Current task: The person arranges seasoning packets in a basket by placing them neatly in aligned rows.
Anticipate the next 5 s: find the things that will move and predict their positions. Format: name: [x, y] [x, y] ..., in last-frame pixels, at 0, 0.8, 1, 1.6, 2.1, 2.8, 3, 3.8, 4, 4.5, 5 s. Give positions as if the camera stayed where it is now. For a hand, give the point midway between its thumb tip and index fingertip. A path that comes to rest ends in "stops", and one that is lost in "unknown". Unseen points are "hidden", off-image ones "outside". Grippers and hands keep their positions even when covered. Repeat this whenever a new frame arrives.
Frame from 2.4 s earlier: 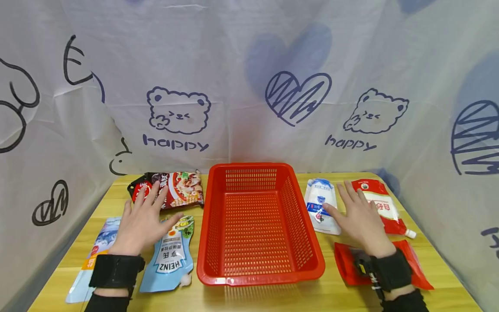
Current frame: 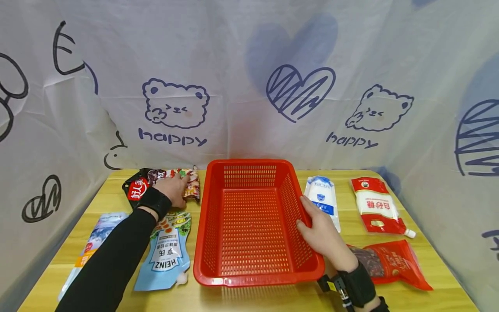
dark red and black fish seasoning packet: [161, 183] [157, 182] [155, 183] [153, 176] [163, 173] [199, 176] [206, 180] [234, 192] [235, 191] [239, 186] [242, 177]
left hand: [189, 189] [183, 180] [181, 179] [176, 169] [185, 166] [217, 177] [224, 181] [252, 197] [254, 199] [250, 198] [227, 193]
right hand: [294, 205] [295, 205] [294, 205] [295, 204] [294, 203] [295, 189] [288, 189] [272, 184] [271, 188] [273, 184] [279, 175]

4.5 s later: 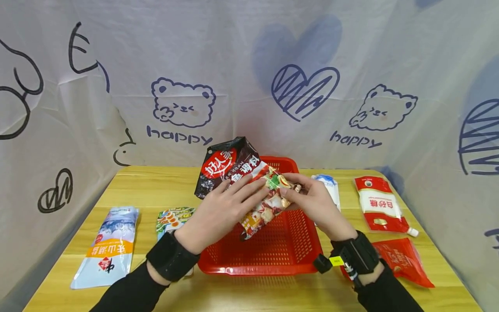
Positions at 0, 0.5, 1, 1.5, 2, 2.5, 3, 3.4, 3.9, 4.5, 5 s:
dark red and black fish seasoning packet: [244, 182] [247, 173] [250, 168] [246, 169] [240, 169] [246, 168] [257, 177] [263, 186] [261, 185] [265, 173] [260, 165]
left hand: [255, 194] [233, 189] [221, 184] [231, 186] [225, 182] [224, 180] [232, 184] [238, 189] [235, 186] [224, 204] [230, 252]
right hand: [278, 181] [283, 172] [288, 169] [282, 175] [276, 184] [280, 176] [296, 149] [284, 166] [282, 166] [279, 152] [269, 148]

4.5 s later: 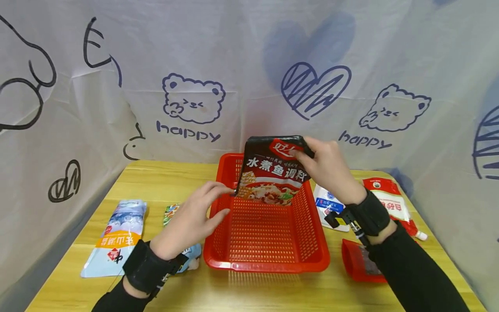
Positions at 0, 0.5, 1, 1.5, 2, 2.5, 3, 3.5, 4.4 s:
dark red and black fish seasoning packet: [273, 171] [268, 163] [264, 160] stops
left hand: [231, 200] [236, 248] [234, 260] [235, 261] [234, 261] [235, 262] [238, 259] [228, 215] [223, 207]
right hand: [287, 150] [277, 146] [272, 143] [269, 142] [268, 141] [278, 137] [295, 141] [326, 150] [388, 176]

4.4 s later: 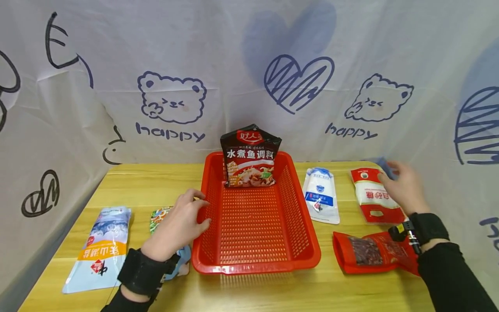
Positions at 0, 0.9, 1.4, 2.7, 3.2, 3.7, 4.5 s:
red and white sugar pouch with spout: [377, 196] [373, 194] [372, 194] [371, 176] [359, 167] [338, 164] [290, 179]
right hand: [375, 167] [373, 188] [371, 188] [372, 158] [361, 148] [341, 143] [296, 155]

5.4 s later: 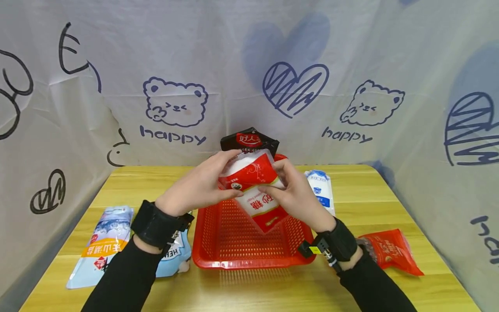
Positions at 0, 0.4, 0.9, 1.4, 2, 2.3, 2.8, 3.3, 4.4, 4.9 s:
red and white sugar pouch with spout: [257, 191] [254, 193] [249, 187] [244, 183] [245, 173] [248, 173] [251, 173] [252, 182] [252, 184] [252, 177]
left hand: [241, 173] [241, 179] [232, 176] [217, 174] [215, 168] [217, 169] [215, 165] [231, 182] [226, 188] [222, 183]
right hand: [261, 178] [256, 181] [264, 177] [278, 165] [268, 171] [270, 172] [275, 169] [274, 175] [270, 174] [277, 166]

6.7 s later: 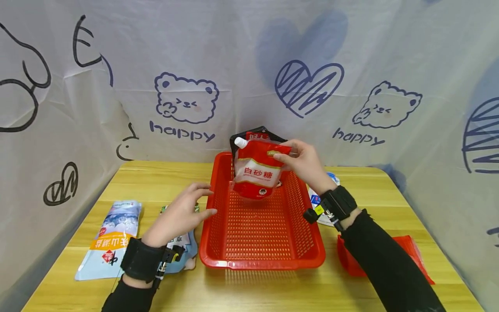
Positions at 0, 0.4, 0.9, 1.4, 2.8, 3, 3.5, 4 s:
red spice pouch with clear window: [358, 260] [358, 260] [358, 260] [358, 260] [383, 256] [383, 255] [378, 247] [363, 206]
right hand: [273, 153] [273, 156] [272, 154] [277, 154] [347, 240] [347, 246] [343, 236] [337, 195]

